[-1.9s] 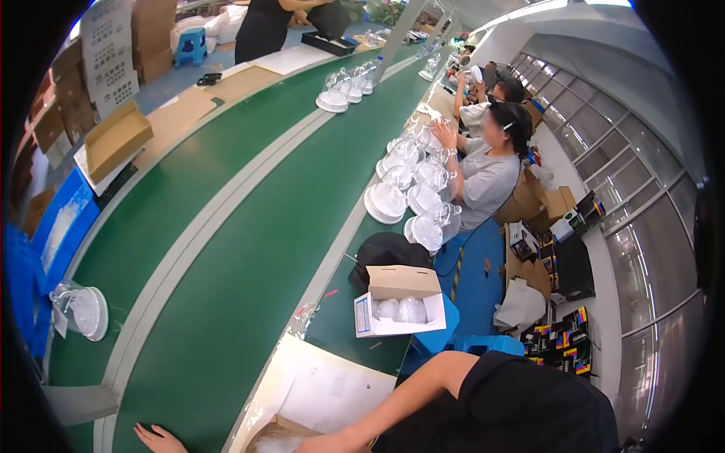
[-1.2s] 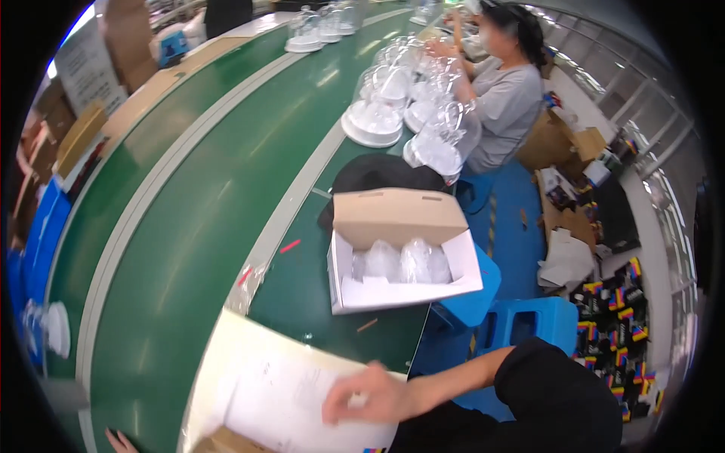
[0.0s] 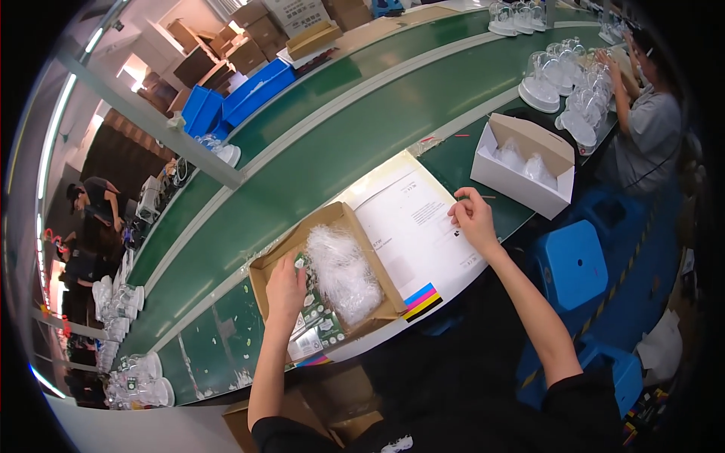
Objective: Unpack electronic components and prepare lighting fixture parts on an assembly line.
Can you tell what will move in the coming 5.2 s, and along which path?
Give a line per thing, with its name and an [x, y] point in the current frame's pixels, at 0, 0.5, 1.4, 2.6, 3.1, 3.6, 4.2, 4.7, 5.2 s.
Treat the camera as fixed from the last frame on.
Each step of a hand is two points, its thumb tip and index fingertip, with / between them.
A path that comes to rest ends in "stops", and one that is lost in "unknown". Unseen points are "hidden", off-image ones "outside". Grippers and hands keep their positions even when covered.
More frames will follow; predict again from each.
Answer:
green and white folded hang tag: hidden hidden hidden hidden [443, 309] [436, 317] [442, 322] [478, 303] [455, 318]
left hand: [311, 273]/[297, 256] [296, 289]/[295, 280] [433, 289]/[434, 273] [416, 317]/[422, 299] [436, 310]/[439, 299] [426, 320]/[424, 307] [434, 329]/[436, 312] [460, 327]/[463, 306] [444, 330]/[450, 314]
right hand: [459, 204]/[456, 202] [453, 207]/[450, 195] [431, 192]/[430, 198] [441, 322]/[434, 322] [461, 318]/[459, 324] [463, 315]/[457, 323] [466, 316]/[459, 323] [493, 293]/[499, 308] [464, 307]/[461, 320]

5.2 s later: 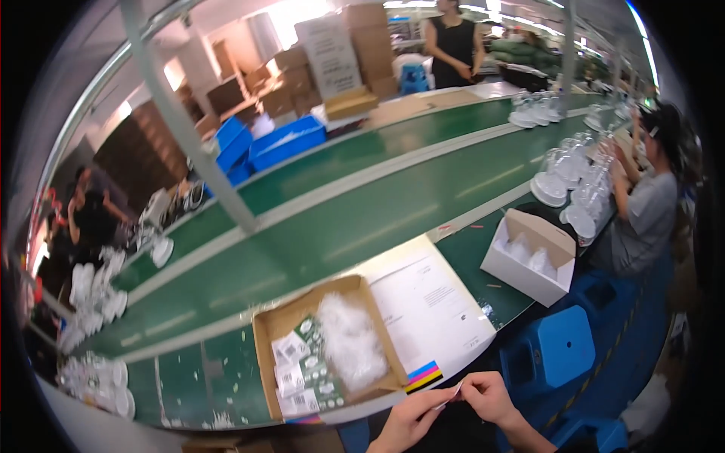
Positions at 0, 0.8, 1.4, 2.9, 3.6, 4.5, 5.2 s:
green and white folded hang tag: [453, 394] [444, 394] [439, 395] [443, 394] [448, 399] [445, 388] [437, 389]
left hand: [443, 404]/[451, 391] [434, 395]/[439, 382] [434, 386]/[436, 381] [432, 393]/[435, 387] [442, 394]/[440, 379] [441, 396]/[439, 380] [437, 401]/[432, 385]
right hand: [461, 385]/[458, 396] [451, 386]/[443, 395] [447, 391]/[444, 401] [457, 389]/[450, 386] [456, 387]/[454, 387] [451, 394]/[448, 390] [446, 400]/[442, 396]

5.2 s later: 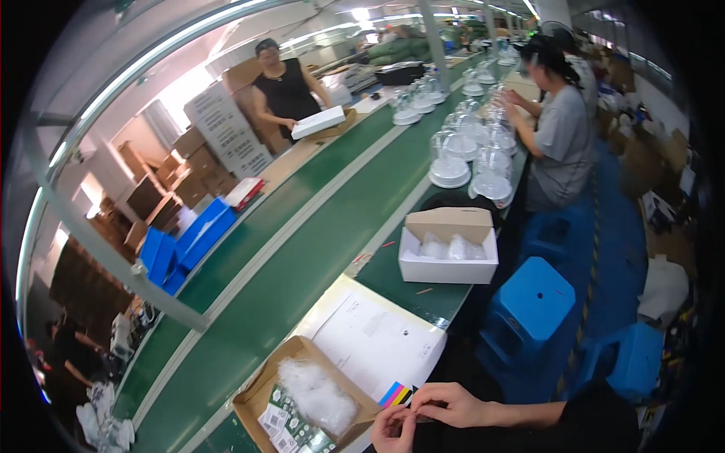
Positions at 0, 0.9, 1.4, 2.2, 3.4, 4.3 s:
green and white folded hang tag: [409, 404] [407, 407] [404, 409] [402, 413] [383, 332] [387, 326]
left hand: [415, 414]/[404, 403] [413, 412]/[403, 403] [410, 415]/[400, 407] [407, 420]/[397, 413] [357, 352]/[354, 346] [355, 354]/[356, 354]
right hand: [421, 411]/[415, 409] [421, 413]/[416, 412] [418, 415]/[413, 414] [416, 421]/[412, 416] [384, 302]/[383, 304] [390, 297]/[390, 299]

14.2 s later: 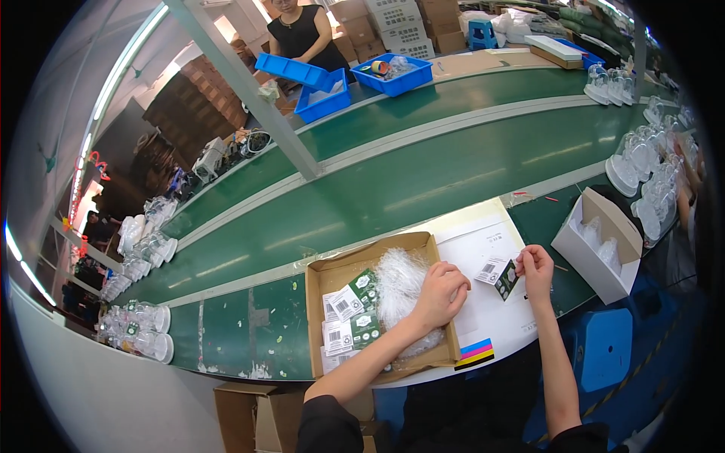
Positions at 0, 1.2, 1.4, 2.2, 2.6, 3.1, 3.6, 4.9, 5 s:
green and white folded hang tag: [497, 276] [497, 276] [497, 277] [497, 275] [497, 274] [492, 271] stops

